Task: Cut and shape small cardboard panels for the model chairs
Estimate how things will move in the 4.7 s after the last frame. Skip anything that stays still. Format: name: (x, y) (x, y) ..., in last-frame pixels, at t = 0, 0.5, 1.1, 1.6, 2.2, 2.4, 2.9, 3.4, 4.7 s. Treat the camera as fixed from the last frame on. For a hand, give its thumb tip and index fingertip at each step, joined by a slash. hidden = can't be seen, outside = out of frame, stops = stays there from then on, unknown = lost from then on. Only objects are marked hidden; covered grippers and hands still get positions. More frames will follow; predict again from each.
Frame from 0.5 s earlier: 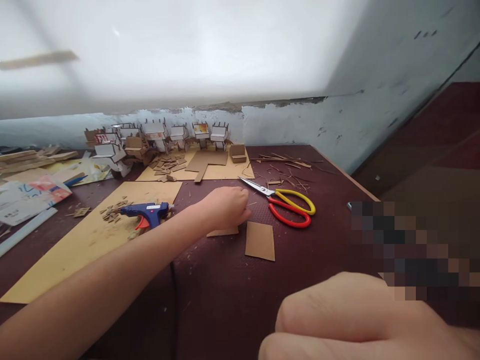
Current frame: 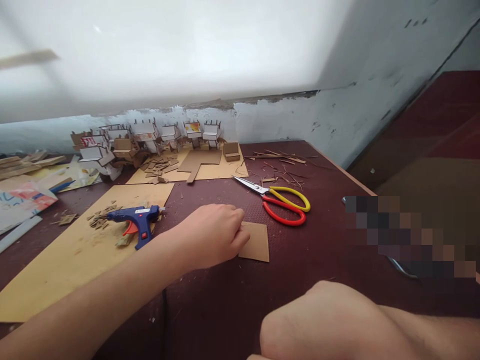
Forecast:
thin tan stick: (249, 217) (252, 239) (259, 246) (263, 255) stops
left hand: (244, 225)/(234, 235) (240, 238)/(238, 249) (240, 242)/(238, 256) (246, 249)/(255, 251) (253, 259)/(265, 259) (255, 265)/(268, 261) (252, 263)/(270, 260) (250, 266)/(267, 266) (257, 278)/(266, 269)

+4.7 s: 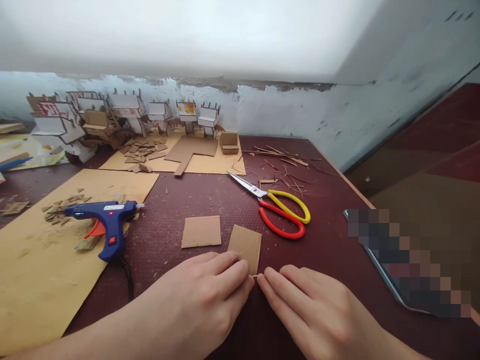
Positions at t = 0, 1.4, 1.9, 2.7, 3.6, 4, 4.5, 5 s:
thin tan stick: (254, 276) (255, 275) (254, 272) (255, 273) (253, 265) (257, 267) (254, 271) (252, 272)
left hand: (243, 306)/(254, 292) (244, 303)/(249, 279) (242, 301)/(247, 281) (245, 302)/(253, 275) (240, 302)/(248, 271) (239, 298)/(246, 271) (244, 299)/(253, 272) (243, 300)/(251, 276)
right hand: (286, 296)/(261, 285) (278, 290)/(258, 280) (278, 289)/(259, 276) (276, 286)/(259, 276) (286, 298)/(258, 264) (284, 275)/(257, 263) (281, 281)/(256, 274) (281, 284)/(254, 275)

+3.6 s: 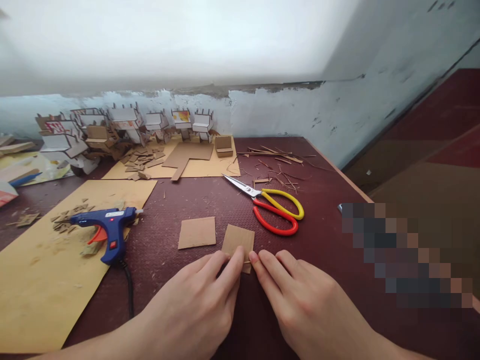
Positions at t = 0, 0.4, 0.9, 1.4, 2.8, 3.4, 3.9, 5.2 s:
thin tan stick: (247, 262) (250, 263) (247, 268) (245, 268) (246, 272) (247, 267) (247, 273) (251, 274)
left hand: (234, 298)/(243, 269) (233, 293)/(241, 268) (236, 294)/(246, 269) (236, 295)/(245, 273) (235, 300)/(245, 274) (230, 302)/(240, 273) (231, 299)/(244, 281) (235, 292)/(248, 279)
right hand: (280, 293)/(252, 261) (276, 270)/(250, 260) (273, 276)/(249, 271) (272, 278)/(247, 271) (273, 280)/(250, 281) (272, 275)/(250, 272) (272, 278)/(253, 284) (263, 270)/(255, 279)

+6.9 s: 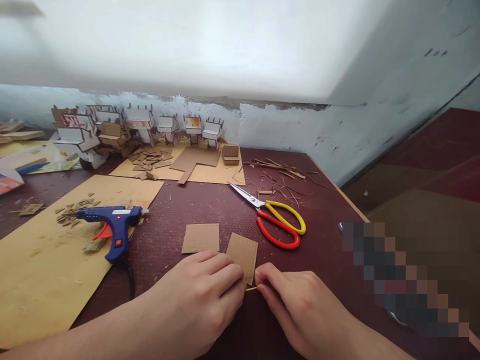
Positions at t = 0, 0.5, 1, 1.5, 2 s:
left hand: (238, 299)/(242, 298) (240, 289)/(242, 297) (242, 289)/(243, 298) (246, 291)/(242, 302) (242, 288)/(235, 302)

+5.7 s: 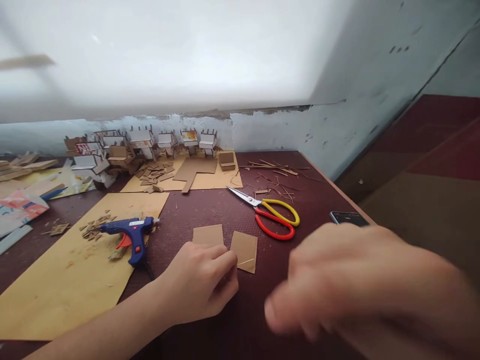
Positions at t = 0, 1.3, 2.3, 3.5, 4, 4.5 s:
left hand: (231, 270)/(229, 278) (230, 259)/(230, 268) (228, 257)/(229, 263) (237, 268)/(236, 278) stops
right hand: (286, 269)/(262, 290) (251, 254)/(250, 255) (256, 253)/(254, 258) (270, 265)/(269, 272) (265, 264)/(263, 273) (263, 263)/(262, 272)

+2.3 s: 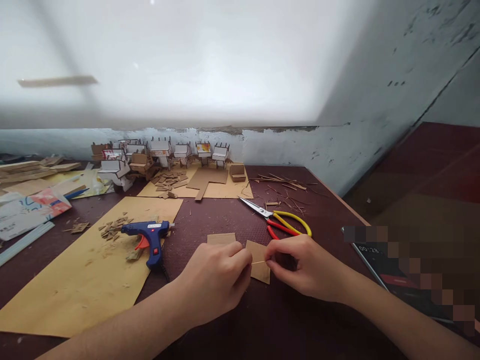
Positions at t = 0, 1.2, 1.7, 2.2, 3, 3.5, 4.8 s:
thin tan stick: (258, 263) (266, 278) (263, 277) (264, 275) (263, 275) (264, 274) (263, 268)
left hand: (244, 264)/(246, 271) (252, 277)/(251, 288) (250, 276)/(249, 286) (250, 275)/(250, 284) (250, 275)/(249, 285) (249, 274)/(249, 283) (246, 277)/(255, 278)
right hand: (271, 263)/(269, 269) (285, 278)/(285, 284) (281, 276)/(279, 285) (279, 274)/(278, 284) (278, 274)/(279, 284) (279, 274)/(281, 282) (278, 271)/(281, 278)

